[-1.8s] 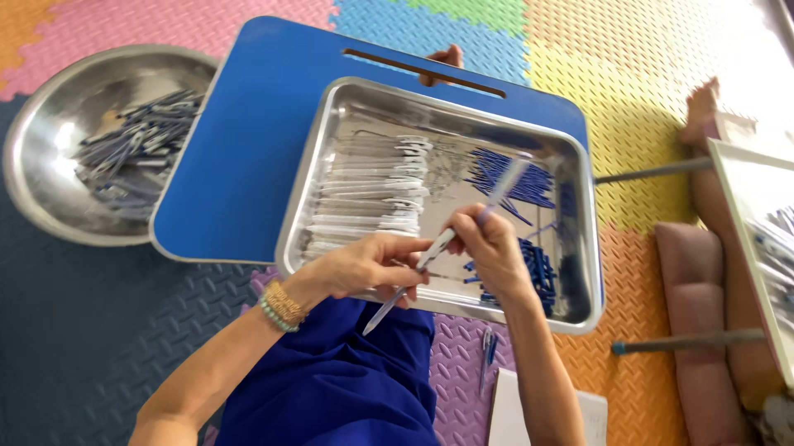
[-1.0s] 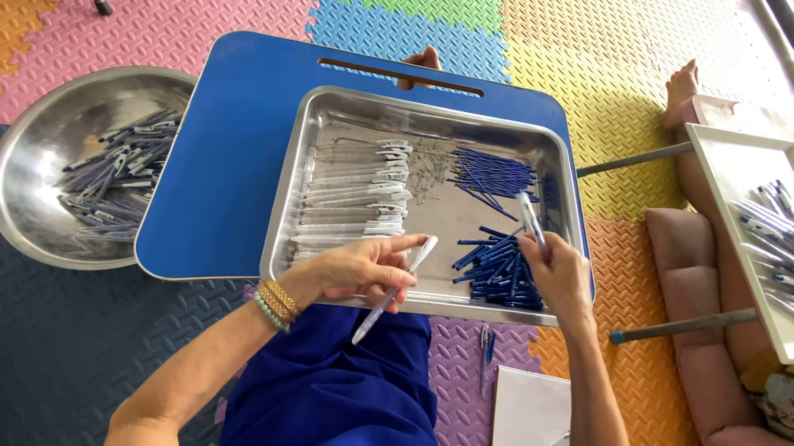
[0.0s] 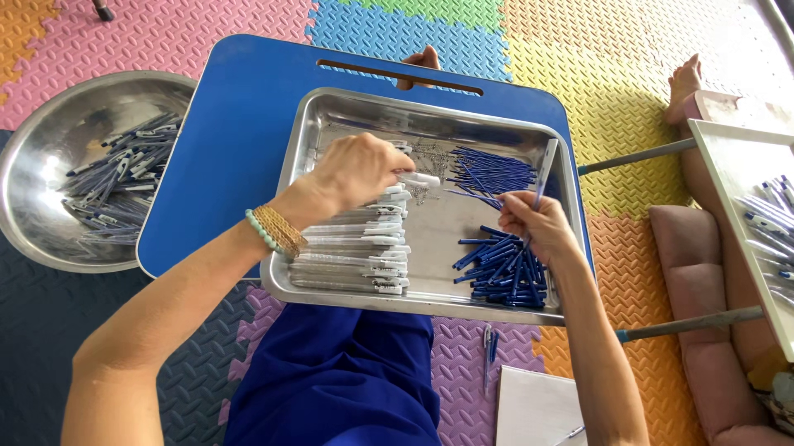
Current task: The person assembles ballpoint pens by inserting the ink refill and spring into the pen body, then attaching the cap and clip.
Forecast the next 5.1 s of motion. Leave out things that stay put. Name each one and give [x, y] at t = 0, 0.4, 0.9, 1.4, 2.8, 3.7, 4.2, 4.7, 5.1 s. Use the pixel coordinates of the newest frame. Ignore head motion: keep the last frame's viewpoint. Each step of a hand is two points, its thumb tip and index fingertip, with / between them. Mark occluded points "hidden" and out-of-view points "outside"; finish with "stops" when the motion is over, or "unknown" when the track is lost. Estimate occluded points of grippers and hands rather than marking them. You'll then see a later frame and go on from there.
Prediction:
blue and white retractable pen: [541, 186] [547, 179] [554, 167] [573, 177] [475, 179] [509, 193] [481, 178] [474, 174] [470, 177]
clear pen barrel with white clip: [391, 176] [358, 190] [343, 201] stops
thin blue ink refill: [481, 197] [486, 192] [495, 187] hidden hidden hidden hidden hidden hidden
bunch of blue and white pens: hidden hidden hidden hidden [87, 177] [122, 197] [73, 182] [21, 158] [179, 141]
left hand: [392, 176]/[410, 170] [361, 192]/[369, 185] [430, 188]/[434, 188] [198, 95]/[212, 78] [164, 191]/[128, 182] [153, 203]/[109, 190] [115, 194]/[74, 169] [78, 169]/[23, 130] [238, 171]/[213, 103]
right hand: [508, 197]/[501, 196] [513, 191]/[509, 192] [523, 182]/[519, 183] [543, 194]/[538, 187] [456, 191]/[452, 192] [486, 202]/[482, 207] [460, 189]/[455, 191] [455, 184]/[449, 187] [450, 189]/[441, 193]

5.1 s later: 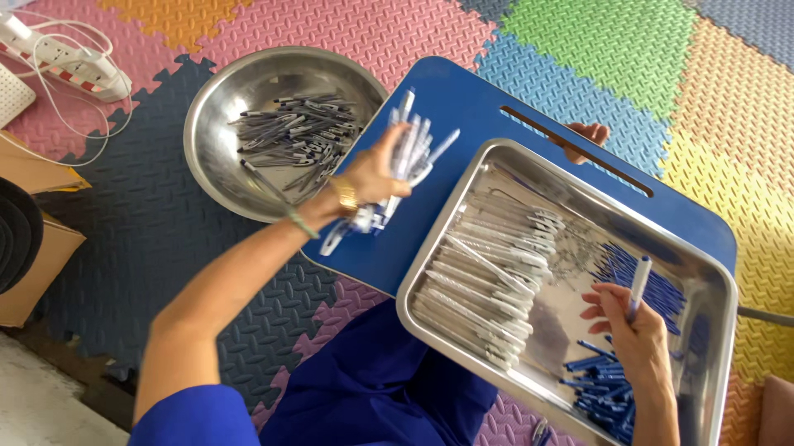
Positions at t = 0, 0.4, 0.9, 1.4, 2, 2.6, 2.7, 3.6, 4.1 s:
blue and white retractable pen: [636, 292] [625, 320] [623, 337] [617, 345] [619, 377] [612, 364] [612, 364] [610, 364] [540, 419]
bunch of blue and white pens: [397, 167] [424, 191] [418, 198] stops
clear pen with white clip: hidden hidden [388, 217] [366, 211] [502, 301] [509, 319] [509, 320] [506, 324] [503, 324]
left hand: [406, 192]/[409, 123] [430, 191]/[432, 127] [373, 201]/[409, 176] [362, 238]/[372, 226] [504, 311]/[523, 288] [518, 332]/[535, 302] [518, 334]/[533, 304] [516, 337]/[531, 307] [515, 335]/[524, 306]
right hand: [607, 294]/[591, 291] [600, 321]/[586, 312] [594, 336]/[577, 326] [570, 340]/[554, 331] [548, 334]/[544, 325] [542, 319]/[544, 314] [541, 319]/[544, 315] [545, 321]/[549, 323] [515, 329]/[517, 333]

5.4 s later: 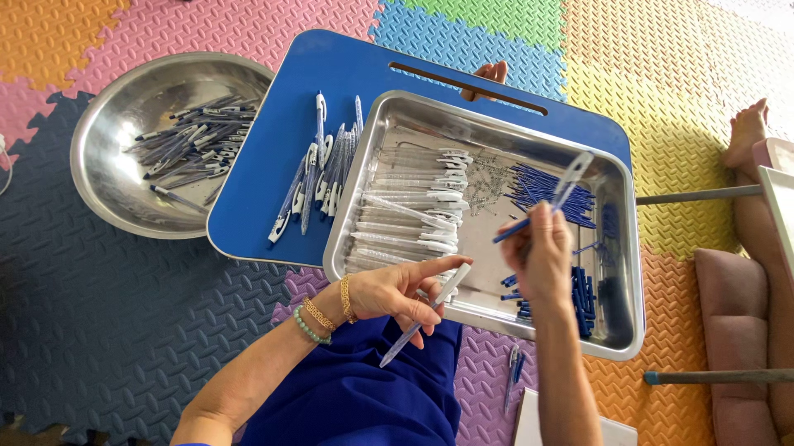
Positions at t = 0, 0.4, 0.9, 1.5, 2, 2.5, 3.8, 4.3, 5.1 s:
blue and white retractable pen: [561, 195] [572, 250] [529, 241] [535, 242] [594, 253] [604, 235] [548, 221] stops
clear pen with white clip: [426, 315] [426, 309] [469, 243] [467, 201] [449, 193] [468, 208] hidden hidden hidden
thin blue ink refill: hidden hidden hidden [496, 247] [529, 235] [546, 234] hidden hidden hidden
left hand: [436, 323]/[467, 259] [440, 311]/[465, 251] [459, 240]/[464, 245] [480, 217]/[482, 222] [450, 193]/[459, 198] [474, 216]/[473, 212] [405, 178]/[426, 169] [325, 173]/[317, 152] [307, 159]/[303, 150]
right hand: [548, 206]/[535, 215] [554, 269]/[564, 265] [502, 239]/[479, 238] [506, 249]/[492, 249] [559, 250]/[552, 246] [573, 241]/[569, 237] [555, 229]/[550, 220] stops

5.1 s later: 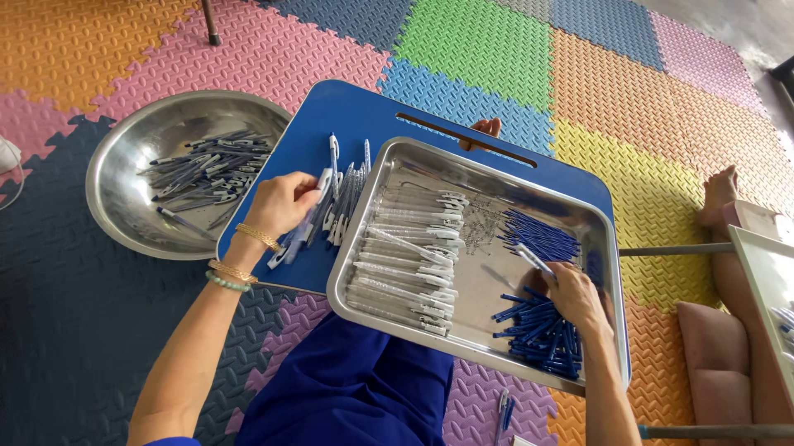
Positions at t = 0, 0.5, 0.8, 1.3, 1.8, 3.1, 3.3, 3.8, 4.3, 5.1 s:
blue and white retractable pen: [538, 263] [492, 283] [543, 293] [523, 299] [523, 293] [524, 232] [547, 230] [609, 250] [554, 281] [506, 275]
clear pen with white clip: [309, 216] [420, 238] [426, 276] [426, 285] [429, 286] [426, 306] [423, 308] [423, 311] [424, 310] [435, 267]
dark blue pen plunger: hidden hidden hidden hidden hidden [479, 267] [489, 261] [550, 273] hidden hidden
left hand: [320, 193]/[316, 185] [417, 236]/[418, 223] [430, 256]/[441, 235] [433, 263]/[445, 260] [436, 268]/[448, 259] [446, 283]/[464, 280] [443, 286]/[463, 274] [442, 288]/[463, 274] [446, 287]/[464, 275] [437, 269]/[440, 275]
right hand: [545, 274]/[542, 266] [456, 290]/[442, 275] [533, 281]/[486, 287] [460, 276]/[464, 274] [458, 275]/[463, 273] [496, 245]/[482, 257] [520, 238]/[508, 245] [581, 255]/[572, 261] [525, 289]/[510, 291] [480, 281]/[462, 275]

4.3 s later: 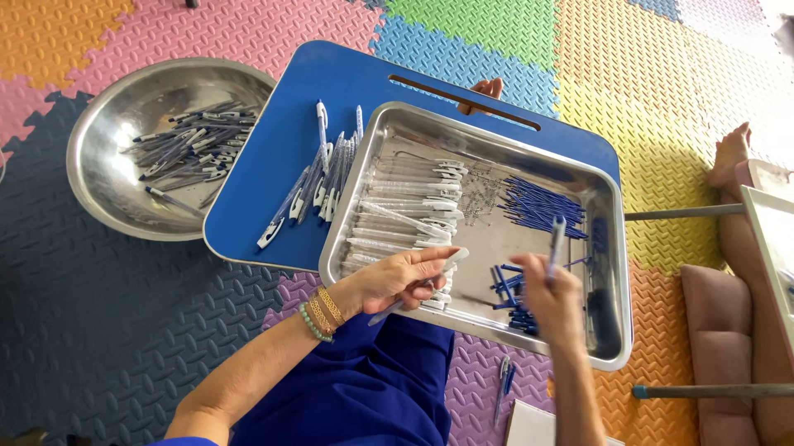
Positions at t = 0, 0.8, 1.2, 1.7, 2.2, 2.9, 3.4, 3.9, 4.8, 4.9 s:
blue and white retractable pen: [555, 250] [505, 246] [532, 250] [569, 251] [596, 238] [546, 223] [555, 221] [558, 279] stops
clear pen with white clip: [419, 285] [430, 241] [403, 212] [412, 210] hidden hidden hidden hidden hidden hidden
thin blue ink refill: hidden hidden [471, 247] [504, 254] [546, 241] hidden hidden hidden hidden hidden
left hand: [441, 261]/[460, 247] [432, 242]/[435, 249] [419, 220]/[426, 225] [428, 218]/[432, 213] [466, 201]/[465, 201] [408, 213]/[422, 206] [415, 204]/[432, 196] [310, 197]/[307, 172] [286, 193]/[288, 177] [283, 191]/[285, 191]
right hand: [524, 260]/[509, 262] [477, 253]/[459, 247] [497, 258]/[486, 255] [527, 262]/[519, 260] [569, 248]/[563, 244] [550, 239]/[554, 242] [556, 239]/[555, 231] [528, 276]/[511, 269] stops

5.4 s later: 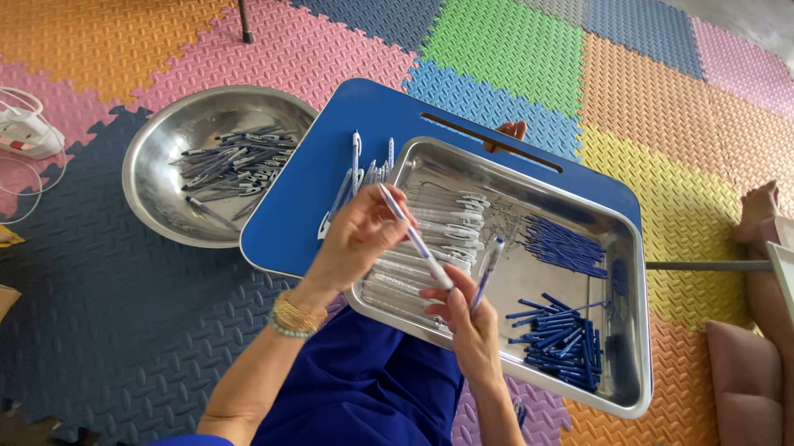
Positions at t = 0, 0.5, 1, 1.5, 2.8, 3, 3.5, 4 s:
blue and white retractable pen: [485, 279] [532, 274] [569, 326] [541, 322] [574, 292] [534, 259] [617, 242] [595, 309]
clear pen with white clip: [416, 238] [450, 313] [451, 296] [449, 298] [439, 296] [441, 301] [438, 305] [459, 301]
dark blue pen plunger: hidden hidden hidden hidden [483, 259] [502, 262] [554, 269] [561, 303]
left hand: [406, 228]/[408, 211] [441, 321]/[463, 300] [450, 298]/[466, 287] [452, 301]/[471, 284] [450, 294]/[464, 276] [451, 301]/[469, 283] [450, 307]/[468, 287] [459, 311]/[476, 292]
right hand: [454, 293]/[443, 268] [505, 291]/[496, 289] [519, 294]/[503, 307] [482, 292]/[487, 294] [524, 268]/[507, 271] [492, 268]/[481, 263] [593, 247]/[570, 264] [570, 310]/[563, 308]

